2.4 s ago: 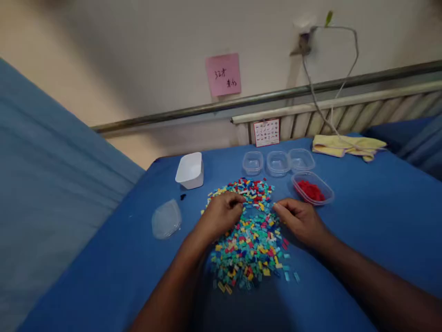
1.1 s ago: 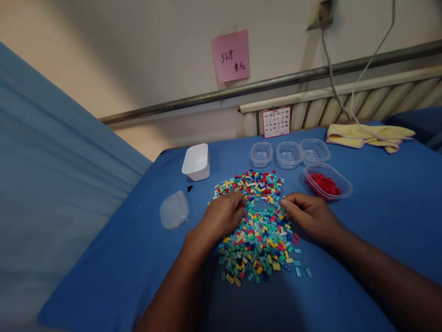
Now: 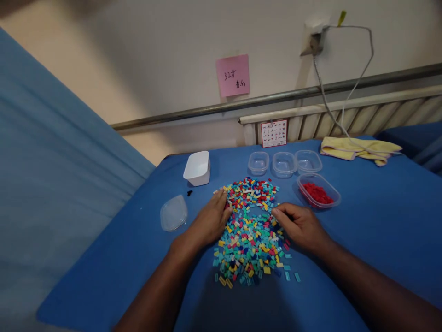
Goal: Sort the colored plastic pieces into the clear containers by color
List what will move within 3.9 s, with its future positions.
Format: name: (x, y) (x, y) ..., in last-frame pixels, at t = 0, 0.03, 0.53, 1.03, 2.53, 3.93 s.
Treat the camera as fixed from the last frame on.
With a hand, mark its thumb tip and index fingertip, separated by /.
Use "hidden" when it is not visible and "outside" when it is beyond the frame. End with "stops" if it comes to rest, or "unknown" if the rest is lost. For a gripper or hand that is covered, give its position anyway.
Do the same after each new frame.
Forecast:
pile of multicolored plastic pieces: (250, 232) (250, 232) (250, 233) (249, 230) (248, 225) (258, 236)
left hand: (232, 207)/(226, 191) (233, 209)/(227, 192) (263, 200)/(254, 183) (277, 215)/(266, 194) (245, 278)/(243, 234) (220, 219)/(223, 223)
right hand: (273, 211)/(277, 224) (273, 211)/(277, 224) (272, 210)/(275, 223) (275, 207)/(277, 218) (257, 276)/(243, 238) (280, 216)/(277, 227)

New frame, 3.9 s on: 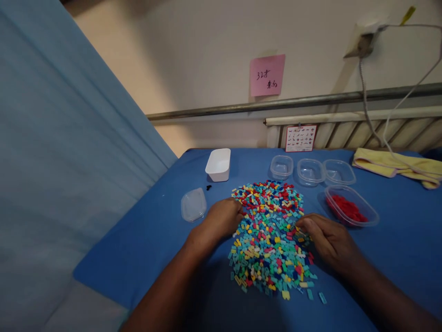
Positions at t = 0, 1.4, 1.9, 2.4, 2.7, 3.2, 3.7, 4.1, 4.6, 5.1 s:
small red plastic piece: hidden hidden (250, 199) (358, 194) hidden hidden hidden hidden hidden hidden
small red plastic piece: hidden hidden hidden hidden hidden hidden hidden hidden (282, 212) (304, 216)
left hand: (238, 216)/(241, 220) (249, 216)/(252, 218) (253, 210)/(252, 206) (348, 201)/(356, 199) (315, 186)/(322, 185) (257, 202)/(261, 207) (249, 203)/(255, 204) (258, 211)/(261, 212) (257, 211)/(259, 213) (258, 212)/(258, 215)
right hand: (305, 223)/(300, 234) (299, 222)/(303, 239) (298, 222)/(307, 240) (299, 220)/(308, 236) (301, 219)/(308, 236) (298, 227)/(294, 232) (273, 206)/(266, 207) (274, 209)/(272, 213) (281, 216)/(278, 210) (303, 214)/(299, 208)

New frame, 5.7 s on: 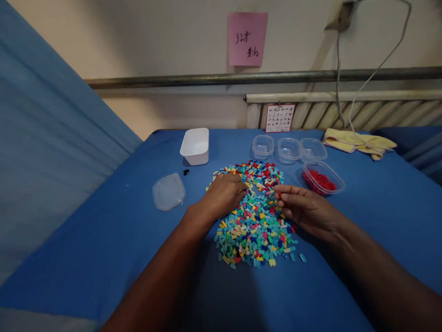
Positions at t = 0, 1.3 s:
small red plastic piece: (278, 196) (287, 183)
left hand: (246, 192)/(243, 195) (260, 192)/(266, 186)
right hand: (278, 197)/(274, 190) (293, 183)/(287, 178)

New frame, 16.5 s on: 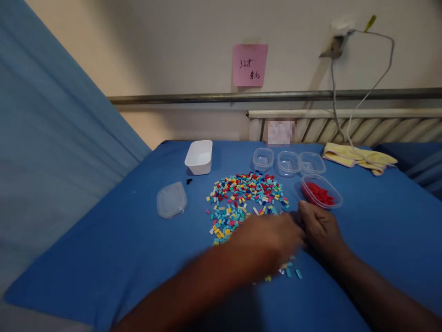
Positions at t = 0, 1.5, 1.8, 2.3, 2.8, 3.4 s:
left hand: (295, 250)/(296, 251) (219, 199)/(223, 201) (219, 202)/(223, 200) (218, 203)/(223, 201) (220, 203)/(224, 201) (223, 204)/(227, 198)
right hand: (299, 204)/(305, 226) (295, 203)/(298, 225) stops

